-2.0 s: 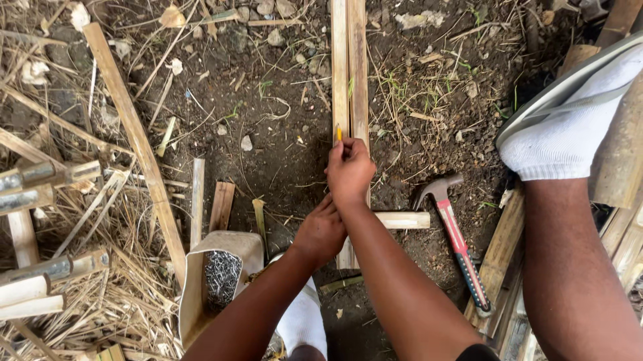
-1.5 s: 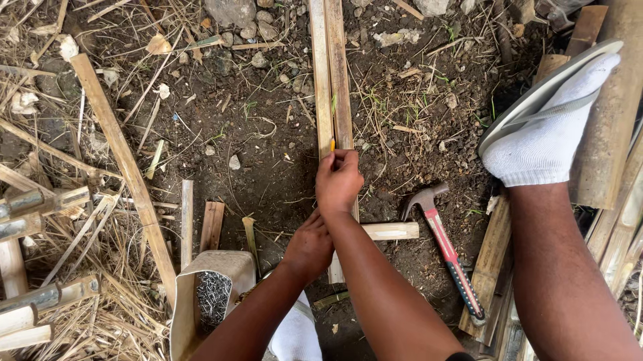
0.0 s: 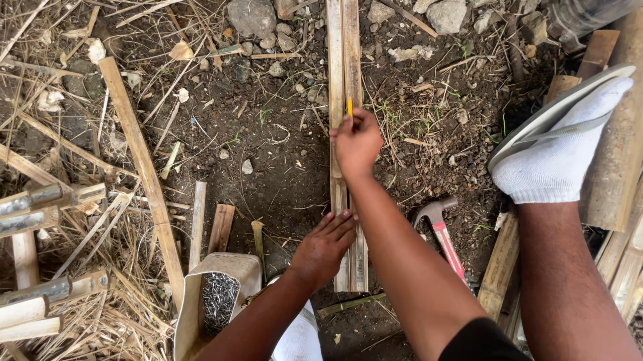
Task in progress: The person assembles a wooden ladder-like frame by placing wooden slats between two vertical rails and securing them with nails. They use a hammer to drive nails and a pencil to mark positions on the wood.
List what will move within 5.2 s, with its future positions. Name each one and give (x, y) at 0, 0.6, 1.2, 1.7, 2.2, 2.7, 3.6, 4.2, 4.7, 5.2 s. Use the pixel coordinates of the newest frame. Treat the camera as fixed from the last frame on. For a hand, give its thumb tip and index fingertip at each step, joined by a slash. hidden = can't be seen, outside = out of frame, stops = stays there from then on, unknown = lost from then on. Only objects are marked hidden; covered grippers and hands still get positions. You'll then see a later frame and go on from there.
yellow pencil: (350, 108) (344, 102) (343, 101) (380, 208) (473, 175) (374, 287) (366, 307) stops
claw hammer with red and black handle: (448, 249) (448, 249) (448, 249) (448, 249) (448, 249) (448, 249) (448, 249) (450, 235) (416, 285) (385, 287)
long pale bamboo slat: (336, 135) (336, 135) (336, 135) (336, 158) (331, 190) (331, 190) (316, 213) (302, 229) (313, 228) (311, 227)
long brownish bamboo slat: (353, 95) (353, 95) (353, 95) (357, 145) (447, 154) (436, 204) stops
left hand: (336, 244)/(354, 230) (339, 244)/(357, 228) (337, 245)/(356, 228) (330, 225)/(333, 217) (317, 232)/(317, 225) (321, 241)/(320, 236) (337, 249)/(337, 242) (335, 239)/(333, 232) (342, 238)/(341, 234) (345, 237)/(344, 233)
right hand: (348, 118)/(350, 115) (342, 111)/(342, 114) (340, 109)/(342, 111) (371, 204)/(380, 207) (462, 174)/(468, 182) (397, 272)/(397, 253) (357, 218)/(359, 216) (435, 238)/(451, 224) (418, 303)/(415, 312) (384, 305)/(389, 308)

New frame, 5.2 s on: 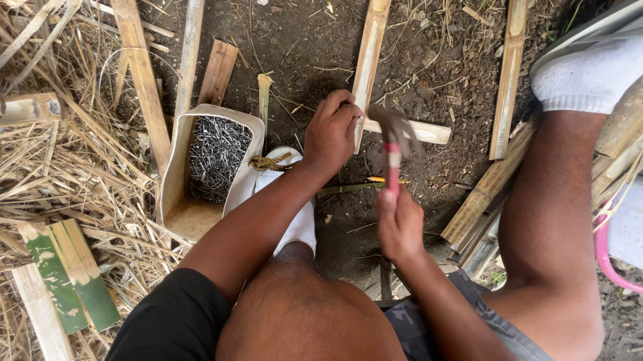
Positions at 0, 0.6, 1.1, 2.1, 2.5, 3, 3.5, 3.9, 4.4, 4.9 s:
claw hammer with red and black handle: (392, 172) (386, 141) (385, 139) (387, 141) (412, 177) (401, 162) (391, 169) (403, 164) (470, 152) (470, 152)
long pale bamboo slat: (369, 65) (372, 58) (367, 66) (368, 70) (365, 73) (370, 58) (372, 52) (373, 39) (334, 26) (305, 30)
long brownish bamboo slat: (509, 75) (509, 75) (509, 75) (509, 75) (509, 75) (509, 75) (509, 75) (509, 75) (524, 68) (456, 66)
left hand: (354, 120)/(355, 115) (355, 84)/(352, 68) (359, 83)/(352, 80) (358, 92)/(346, 88) (361, 90)/(347, 83) (361, 89)/(348, 83) (360, 89)/(348, 82) (357, 89)/(347, 84) (326, 92)/(317, 90) (293, 100)/(286, 89)
right hand: (386, 191)/(384, 196) (354, 145)/(355, 151) (353, 143)/(356, 148) (353, 147)/(355, 153) (401, 196)/(392, 198) (397, 189)/(386, 196) (394, 181)/(388, 180) (398, 176)/(401, 182) (486, 156)/(505, 144) (414, 162)/(414, 158)

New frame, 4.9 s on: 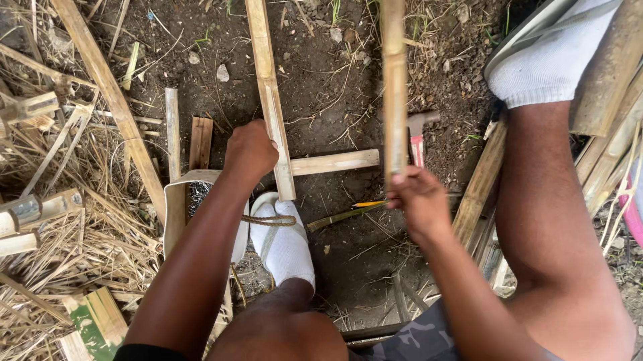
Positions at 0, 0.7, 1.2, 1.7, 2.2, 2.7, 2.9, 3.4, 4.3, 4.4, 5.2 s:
claw hammer with red and black handle: (417, 145) (417, 145) (417, 145) (429, 164) (426, 206) (413, 202) (422, 187) (421, 179) (419, 180) (420, 180) (412, 203)
long pale bamboo slat: (267, 88) (293, 112) stops
long brownish bamboo slat: (394, 90) (370, 101) (366, 108) (366, 112) (372, 117) (373, 117) (370, 115) (364, 124) (371, 130) (371, 129) (381, 116)
left hand: (274, 146)/(267, 138) (186, 205)/(188, 201) (188, 238)/(190, 225) (211, 217)/(211, 211) (379, 159)/(379, 156) (374, 161)/(374, 159) (368, 161)/(373, 152) (364, 134)/(360, 130) (371, 138)/(370, 134) (372, 137)/(371, 133) (385, 132)/(380, 126)
right hand: (396, 179)/(398, 175) (372, 183)/(370, 175) (377, 190)/(375, 184) (415, 180)/(433, 179) (418, 217)/(405, 226) (401, 211)/(400, 226) (387, 195)/(399, 204) (375, 191)/(389, 192) (376, 192)/(388, 193) (382, 190)/(392, 193) (422, 220)/(420, 224)

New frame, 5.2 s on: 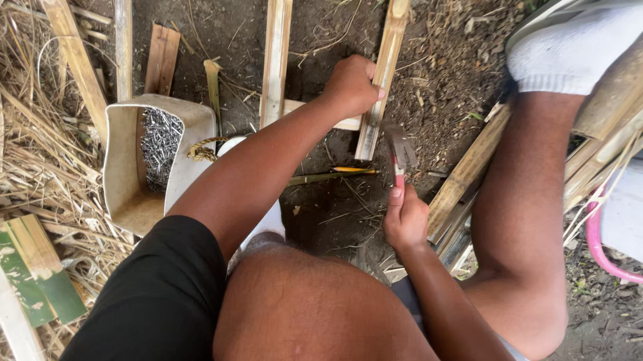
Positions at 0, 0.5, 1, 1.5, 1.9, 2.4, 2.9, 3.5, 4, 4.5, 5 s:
yellow pencil: (352, 169) (352, 169) (352, 169) (352, 169) (360, 168) (456, 151) stops
claw hammer with red and black handle: (399, 175) (427, 194) (417, 184) (447, 147) (430, 146) stops
long pale bamboo slat: (275, 60) (275, 60) (275, 60) (275, 60) (280, 18) (282, 2) (295, 29) (302, 71) (291, 71) (287, 75) (264, 52)
long brownish bamboo slat: (384, 72) (384, 70) (386, 56) (398, 48) (398, 48) (398, 48) (408, 47) (401, 84) (395, 83) (392, 73) (390, 78)
short pale bamboo slat: (316, 114) (316, 114) (316, 114) (316, 114) (316, 114) (316, 114) (340, 170) (338, 204) (336, 206) (331, 211) hidden
thin green bamboo sliver: (320, 178) (320, 178) (320, 178) (320, 178) (320, 178) (432, 127) stops
left hand: (383, 92)/(379, 85) (379, 94)/(373, 88) (375, 93)/(372, 89) (311, 78)/(309, 64) (277, 97)/(256, 70) (288, 105)/(262, 82) (300, 154)/(280, 143) (305, 137)/(286, 127) (306, 136)/(283, 135) (307, 143)/(292, 146) (76, 174)/(93, 179)
right hand: (402, 195)/(398, 198) (406, 193)/(396, 194) (404, 187)/(393, 187) (411, 171)/(420, 161) (370, 186)/(368, 169) (434, 161)/(461, 150) (373, 169)/(396, 169) (375, 177)/(402, 175) (376, 160)/(397, 164) (375, 163)/(397, 166) (407, 154)/(418, 151)

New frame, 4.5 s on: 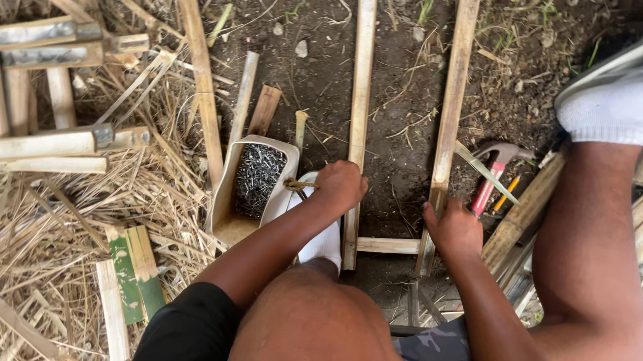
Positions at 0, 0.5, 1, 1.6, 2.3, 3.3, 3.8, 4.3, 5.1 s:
long pale bamboo slat: (359, 125) (348, 108) (348, 108) (348, 108) (355, 125) (372, 129) (372, 118) (376, 112) (364, 136)
short pale bamboo slat: (388, 246) hidden hidden (378, 258) stops
short bamboo slat with green back: (145, 271) (145, 271) (146, 248) (390, 124) (466, 98) (420, 118) (418, 112) stops
left hand: (368, 182)/(352, 185) (191, 196)/(201, 201) (160, 273)/(143, 267) (380, 163)/(376, 145) (361, 167)/(344, 150) (372, 181)/(357, 165) (377, 137)/(361, 112) (377, 137)/(362, 112) (256, 192)/(258, 182)
right hand: (428, 203)/(449, 208) (458, 197)/(468, 195) (453, 185)/(461, 182) (406, 172)/(424, 139) (490, 121)/(486, 90) (390, 124)/(388, 99) (389, 121)/(386, 96) (390, 118)/(388, 93) (471, 204)/(489, 209)

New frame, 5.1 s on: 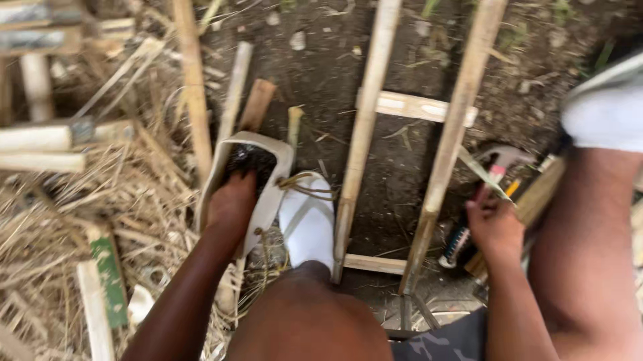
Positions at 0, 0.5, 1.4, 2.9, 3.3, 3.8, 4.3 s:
claw hammer with red and black handle: (484, 196) (518, 208) (422, 166) (421, 161) (422, 159) (423, 160) (431, 152)
long pale bamboo slat: (362, 132) (362, 132) (373, 118) (372, 114) (372, 111) stops
left hand: (248, 189)/(250, 178) (240, 174)/(243, 173) (368, 101)/(368, 92) (378, 129)/(361, 104) (377, 128)/(359, 99) stops
right hand: (470, 205)/(488, 211) (516, 216)/(510, 223) (424, 187)/(417, 192) (426, 183)/(431, 195) (427, 182)/(433, 195) (428, 181)/(434, 195) (430, 178)/(426, 184)

